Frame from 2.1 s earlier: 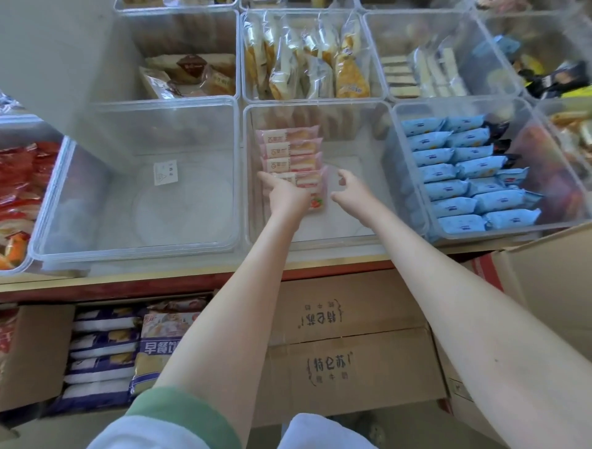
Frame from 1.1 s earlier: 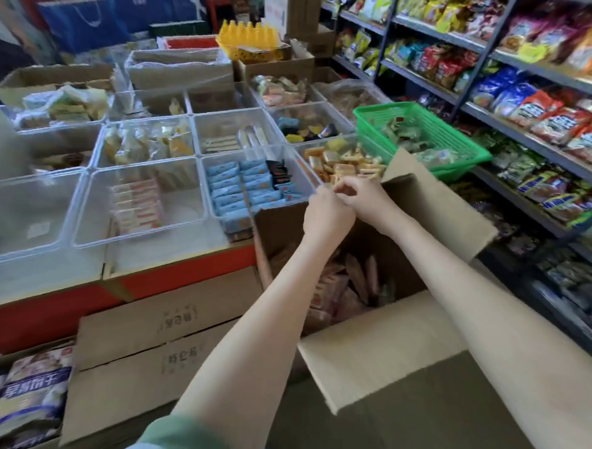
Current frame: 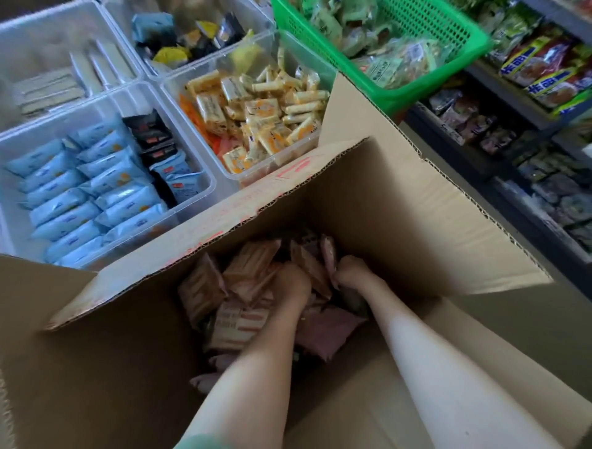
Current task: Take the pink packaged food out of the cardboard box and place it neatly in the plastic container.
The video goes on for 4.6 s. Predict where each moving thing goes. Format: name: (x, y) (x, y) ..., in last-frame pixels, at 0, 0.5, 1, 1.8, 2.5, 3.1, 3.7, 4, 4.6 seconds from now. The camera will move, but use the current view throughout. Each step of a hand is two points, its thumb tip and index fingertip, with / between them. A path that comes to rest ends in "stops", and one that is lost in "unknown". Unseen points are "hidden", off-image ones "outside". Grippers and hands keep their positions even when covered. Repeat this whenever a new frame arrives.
pink packaged toast: (311, 267) (334, 270) (283, 327) outside outside outside outside stops
left hand: (295, 267)/(293, 272) (306, 266)/(307, 270) (172, 448)/(182, 410) outside outside outside outside (170, 373)/(184, 324) (273, 293)/(269, 288)
right hand: (340, 275)/(341, 275) (356, 273)/(351, 280) (332, 321)/(308, 315) outside outside outside outside (248, 342)/(232, 323) (324, 274)/(322, 271)

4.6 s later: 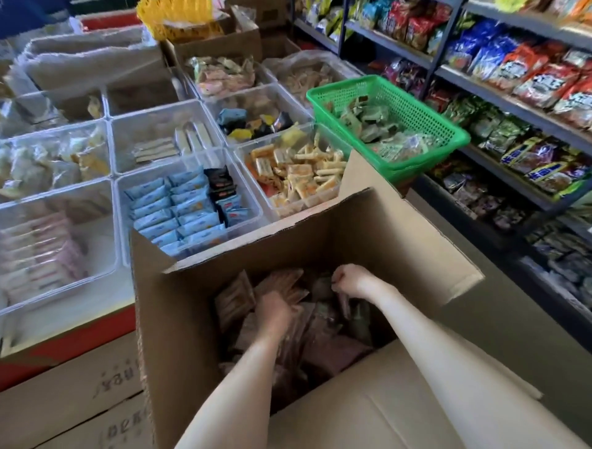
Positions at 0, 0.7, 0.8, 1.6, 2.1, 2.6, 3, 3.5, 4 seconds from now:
pink packaged toast: (279, 282) (283, 279) (286, 280) (192, 294) outside (25, 290) (26, 294) (34, 291) (34, 291)
left hand: (294, 300)/(291, 298) (285, 288)/(296, 283) (288, 282)/(300, 281) (110, 302)/(123, 315) outside outside outside/(5, 297) outside (231, 205)/(222, 196)
right hand: (335, 286)/(334, 286) (318, 291)/(313, 297) (323, 280)/(318, 287) (238, 255)/(229, 256) outside (62, 271)/(58, 274) (55, 277)/(43, 283) outside/(3, 210) (239, 214)/(234, 203)

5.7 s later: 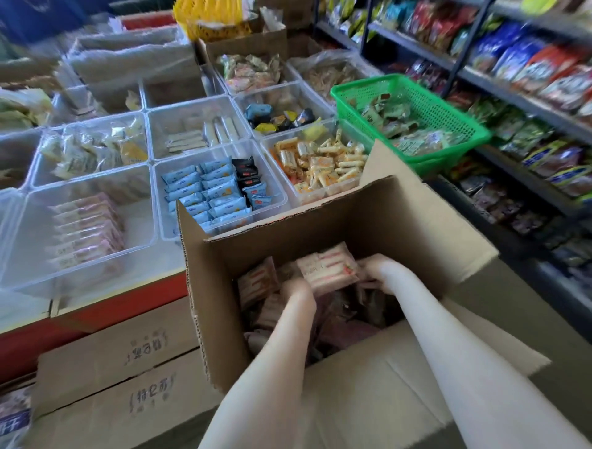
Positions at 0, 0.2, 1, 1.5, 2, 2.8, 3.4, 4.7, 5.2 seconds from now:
pink packaged toast: (328, 269) (335, 254) (91, 184) (60, 241) (73, 269) stops
pink packaged toast: hidden hidden hidden hidden hidden hidden hidden (311, 287) (348, 265)
left hand: (285, 281)/(286, 279) (293, 265)/(300, 271) (35, 211)/(52, 207) (20, 248)/(36, 251) (30, 263)/(43, 268) (49, 223)/(51, 222) (232, 188)/(237, 182) (298, 289)/(293, 286) (301, 245)/(298, 247)
right hand: (357, 272)/(349, 270) (363, 254)/(362, 253) (143, 172)/(141, 166) (94, 226)/(89, 225) (105, 253)/(104, 257) (78, 215)/(87, 199) (264, 200)/(266, 190) (334, 281)/(327, 282) (389, 242)/(382, 248)

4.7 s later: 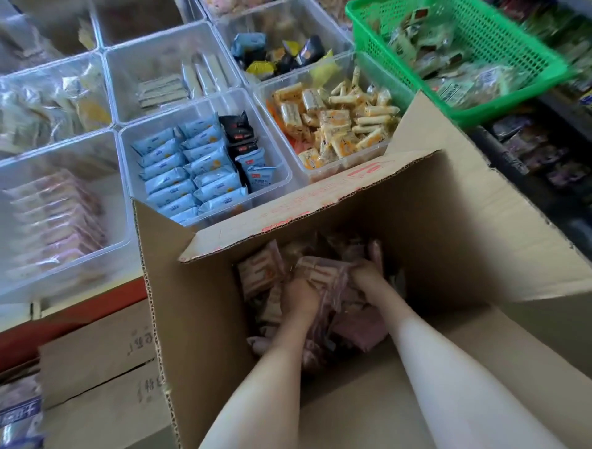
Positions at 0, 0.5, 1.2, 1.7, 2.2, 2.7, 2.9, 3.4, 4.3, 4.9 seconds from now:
pink packaged toast: (323, 278) (377, 286) outside outside (55, 145) (65, 150) (63, 148) (78, 157) (94, 171) (98, 178)
left hand: (308, 283)/(302, 277) (314, 263)/(308, 257) outside outside (0, 145)/(17, 147) (22, 147)/(36, 151) (13, 153)/(28, 154) (21, 156)/(33, 155) (43, 177)/(53, 173) (56, 175)/(54, 170)
right hand: (350, 270)/(341, 271) (438, 259)/(428, 269) (5, 174)/outside (36, 128)/(28, 142) (80, 115)/(76, 115) (75, 119)/(75, 121) (87, 117)/(83, 121) (104, 127)/(110, 129) (121, 146)/(122, 144) (113, 150)/(122, 151)

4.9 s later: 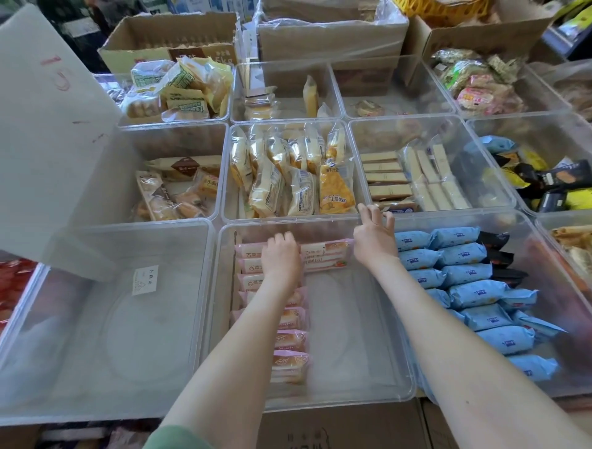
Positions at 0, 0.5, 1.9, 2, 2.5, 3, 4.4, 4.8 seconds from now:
pink packaged toast: hidden hidden hidden outside outside outside (358, 328) (343, 284)
left hand: (291, 246)/(286, 237) (300, 269)/(290, 241) outside outside outside outside (288, 290)/(302, 305) (294, 261)/(301, 266)
right hand: (354, 237)/(357, 236) (357, 253)/(348, 225) outside outside outside outside (422, 287)/(418, 287) (393, 260)/(390, 262)

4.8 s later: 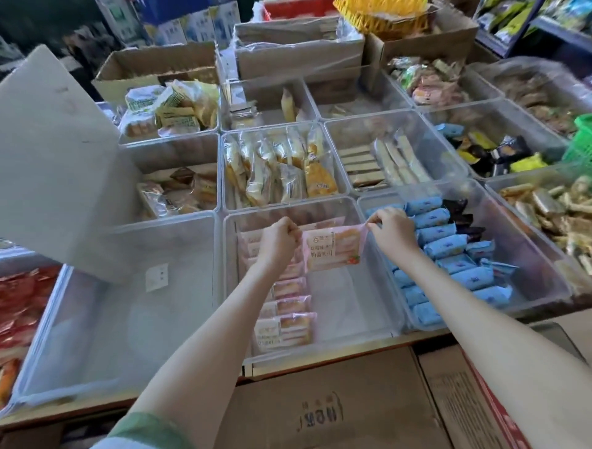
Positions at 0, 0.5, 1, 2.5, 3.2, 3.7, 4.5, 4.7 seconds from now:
pink packaged toast: (334, 247) (325, 239) (321, 251) (332, 259) (332, 259) (332, 259) (332, 259) hidden
pink packaged toast: hidden hidden hidden hidden (552, 438) outside outside outside
left hand: (291, 232)/(298, 235) (283, 231)/(289, 236) (293, 242)/(294, 239) outside/(576, 412) (508, 413)/(495, 421) outside outside outside
right hand: (372, 223)/(370, 226) (361, 222)/(359, 222) (358, 230)/(351, 221) outside (586, 430)/(574, 431) outside outside outside

